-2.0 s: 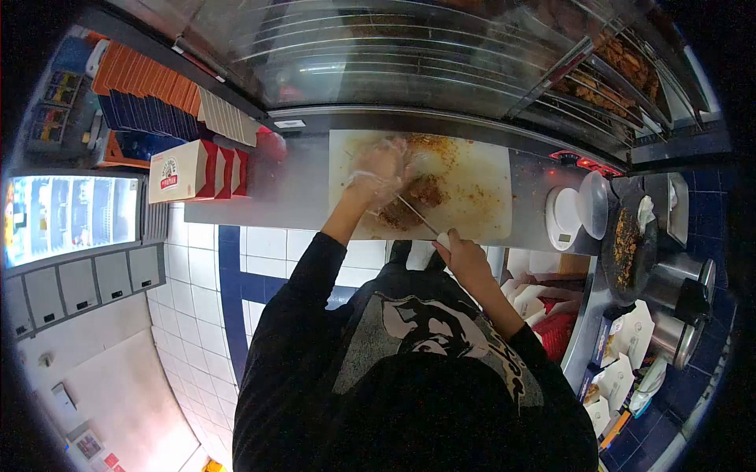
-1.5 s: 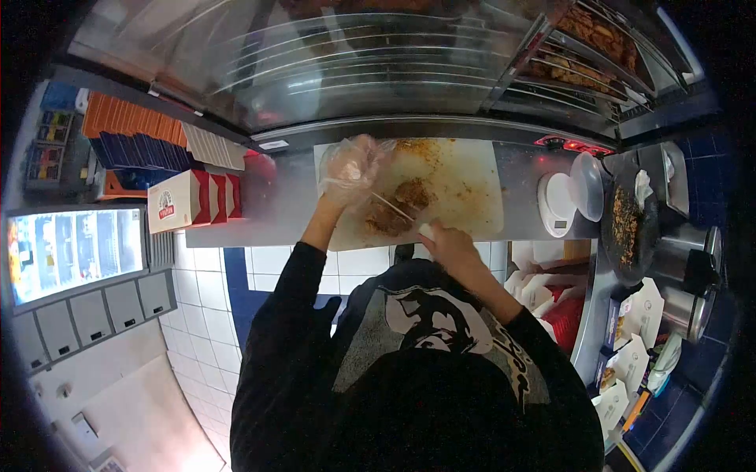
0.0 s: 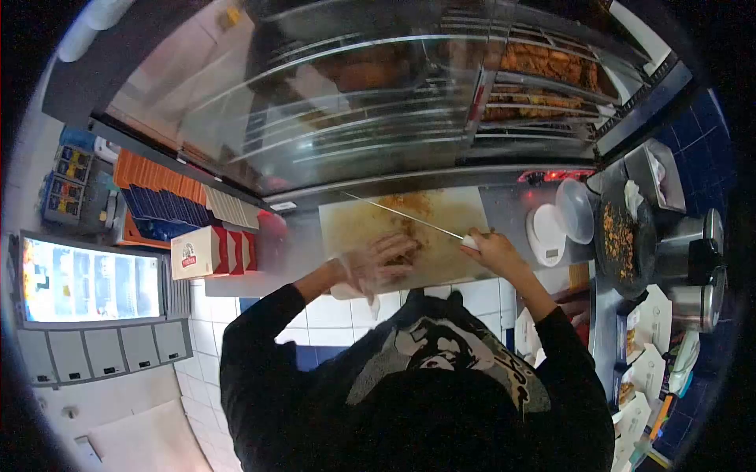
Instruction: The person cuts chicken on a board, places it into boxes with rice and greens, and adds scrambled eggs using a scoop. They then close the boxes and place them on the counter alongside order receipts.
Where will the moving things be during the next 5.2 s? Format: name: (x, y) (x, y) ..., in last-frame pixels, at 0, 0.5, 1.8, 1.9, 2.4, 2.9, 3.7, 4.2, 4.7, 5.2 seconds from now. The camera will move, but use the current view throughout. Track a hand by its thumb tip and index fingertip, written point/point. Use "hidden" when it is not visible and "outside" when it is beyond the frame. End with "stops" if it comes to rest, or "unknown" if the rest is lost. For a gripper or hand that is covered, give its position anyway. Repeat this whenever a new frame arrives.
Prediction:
white-handled knife: (413, 219) (422, 199) (422, 199) (422, 199) hidden hidden hidden hidden hidden hidden
sliced fried chicken cutlet: (398, 250) (395, 258) (356, 211) (415, 219) (636, 451) (604, 468) outside outside outside outside
white order receipt: hidden hidden (608, 345) (622, 450) outside outside outside outside outside outside
meal box with rice and chicken: hidden hidden hidden hidden (555, 425) (555, 425) (555, 425) (541, 461) outside outside
left hand: (381, 294)/(413, 263) (400, 279)/(419, 245) (370, 212)/(371, 204) (430, 220)/(425, 211) outside/(633, 467) outside (592, 451)/(590, 444) (562, 461)/(564, 456) outside outside
right hand: (461, 243)/(468, 228) (436, 153)/(440, 133) (594, 376)/(604, 365) (614, 455)/(624, 453) outside outside outside outside outside outside

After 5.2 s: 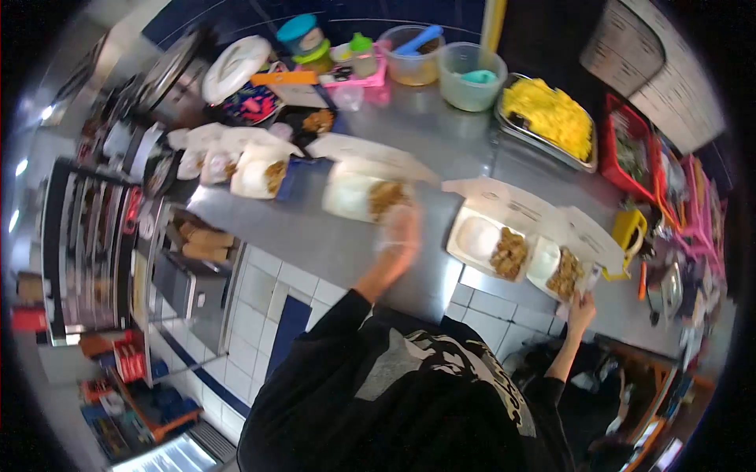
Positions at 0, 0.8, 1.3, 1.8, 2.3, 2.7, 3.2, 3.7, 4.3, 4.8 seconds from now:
sliced fried chicken cutlet: (567, 273) (604, 301) stops
white order receipt: (588, 281) (578, 335) (528, 290) (573, 299) (607, 291) (594, 312) (509, 277) (435, 262) stops
meal box with wrapped rice: (190, 160) (190, 160) (202, 170) (236, 201) (285, 182) (297, 175) stops
meal box with wrapped rice: (219, 163) (222, 165) (236, 186) (296, 197) (352, 191) (367, 192) stops
meal box with rice and chicken: (260, 172) (260, 172) (287, 190) (371, 202) (425, 213) (437, 214) (450, 211) stops
meal box with rice and chicken: (367, 190) (454, 219) (454, 219) (454, 219) (510, 223) (527, 221) stops
meal box with rice and chicken: (559, 267) (602, 298) stops
left hand: (415, 221)/(414, 207) (219, 168)/(213, 164) (222, 186)/(215, 176) (271, 195)/(265, 190) (329, 182)/(321, 178) (343, 180)/(338, 177) (422, 244)/(427, 233) (429, 242)/(435, 235) (414, 235)/(415, 217) (423, 233)/(425, 215)
right hand: (578, 287)/(582, 289) (590, 325)/(594, 328) (524, 286)/(534, 282) (559, 286)/(569, 287) (595, 290)/(597, 290) (597, 303)/(597, 305) (509, 294)/(521, 278) (441, 262)/(453, 251) (630, 152)/(637, 137) (636, 147)/(642, 141)

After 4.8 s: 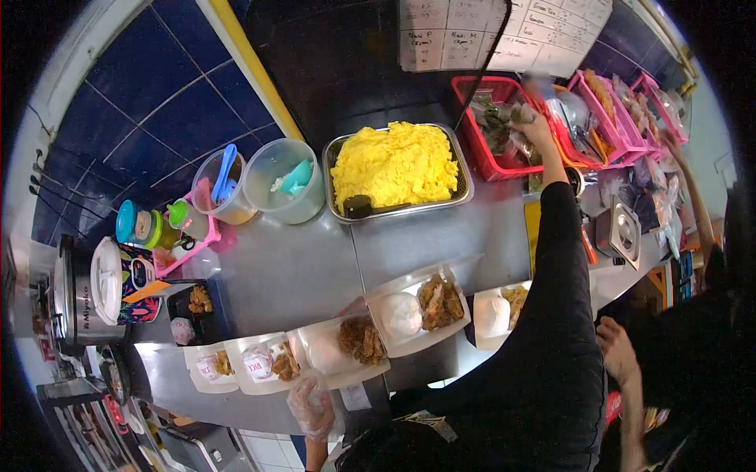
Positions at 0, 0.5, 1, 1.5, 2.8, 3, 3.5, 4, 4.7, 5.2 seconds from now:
bunch of plastic packets of greens: (508, 130) (495, 274) (400, 386) (318, 414) (248, 376) (284, 416) (450, 446) (538, 335) (554, 330) (575, 341)
small packet of greens: hidden hidden hidden hidden (202, 331) (218, 347) (220, 355) stops
left hand: (322, 391)/(311, 381) (312, 402)/(296, 368) (300, 358)/(292, 342) (298, 422)/(280, 398) (184, 376)/(175, 371) (197, 391)/(186, 382) (395, 358)/(399, 343) (424, 330)/(427, 307) (400, 386)/(408, 375) (394, 396)/(404, 388)
right hand: (513, 122)/(517, 108) (473, 282)/(474, 240) (386, 382)/(387, 359) (308, 400)/(313, 387) (246, 368)/(235, 354) (276, 408)/(270, 394) (453, 439)/(468, 428) (538, 325)/(548, 320) (597, 311)/(601, 309) (585, 314)/(590, 316)

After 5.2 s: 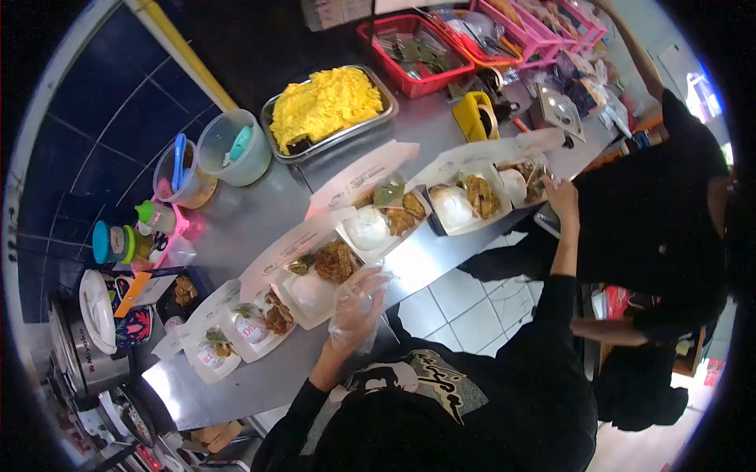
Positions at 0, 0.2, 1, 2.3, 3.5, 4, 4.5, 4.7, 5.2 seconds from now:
bunch of plastic packets of greens: (543, 206) (481, 218) hidden hidden hidden hidden hidden hidden hidden
black scoop: (299, 145) (299, 145) (300, 143) (307, 139) (209, 335) (194, 331) (277, 129) (292, 148) (311, 132)
left hand: (379, 291)/(384, 276) (337, 305)/(337, 292) (238, 349)/(222, 337) (275, 151)/(278, 155) (175, 403)/(177, 393) (168, 396)/(168, 385) (232, 217)/(243, 199) (192, 257)/(205, 232) (182, 345)/(189, 320)
right hand: (540, 177)/(547, 180) (478, 230)/(480, 222) (325, 120)/(319, 117) (322, 128)/(316, 130) (219, 345)/(210, 334) (203, 340)/(198, 334) (296, 127)/(288, 127) (308, 141)/(303, 141) (317, 126)/(318, 127)

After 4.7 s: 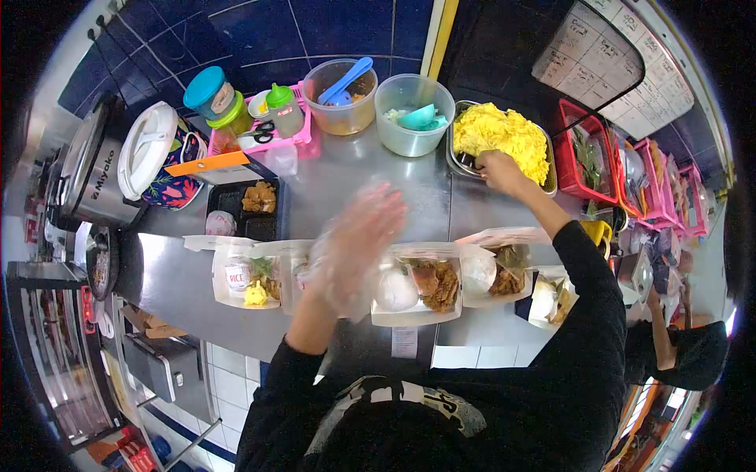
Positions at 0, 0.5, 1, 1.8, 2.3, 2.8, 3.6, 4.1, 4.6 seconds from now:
black scoop: (468, 160) (489, 160) (467, 164) (469, 167) (490, 154) (363, 261) (336, 281) (487, 152) (479, 159)
left hand: (367, 203)/(388, 185) (268, 277)/(283, 250) (239, 309)/(250, 280) (241, 304)/(253, 279) (233, 294)/(247, 270) (199, 297)/(213, 269) (291, 274)/(290, 262) (282, 280)/(285, 261) (261, 296)/(263, 278)
right hand: (488, 168)/(483, 164) (500, 161)/(499, 161) (489, 173)/(483, 170) (490, 175)/(481, 169) (505, 158)/(502, 158) (399, 272)/(395, 264) (366, 299)/(362, 288) (505, 162)/(500, 157) (495, 162)/(490, 158)

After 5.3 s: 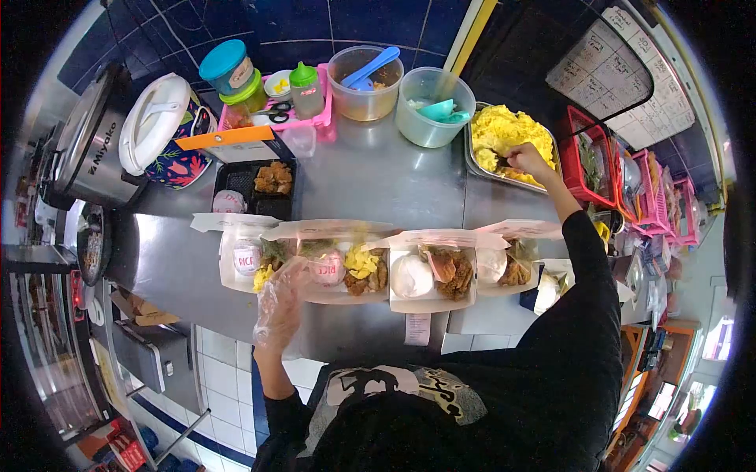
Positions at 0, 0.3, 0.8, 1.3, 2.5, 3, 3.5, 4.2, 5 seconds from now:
black scoop: (500, 160) (519, 152) (476, 276) (483, 276) (489, 158) (534, 155) (522, 276) (564, 195) (488, 161)
left hand: (301, 280)/(298, 263) (296, 283)/(298, 262) (307, 277)/(311, 254) (316, 279)/(319, 254) (329, 282)/(329, 260) (334, 278)/(333, 258) (334, 272)/(334, 243) (325, 268)/(328, 245) (310, 269)/(314, 246)
right hand: (509, 159)/(504, 157) (536, 157)/(530, 152) (499, 299)/(498, 288) (501, 297)/(501, 287) (507, 161)/(501, 156) (555, 171)/(548, 167) (522, 302)/(527, 288) (568, 226)/(570, 219) (505, 163)/(499, 160)

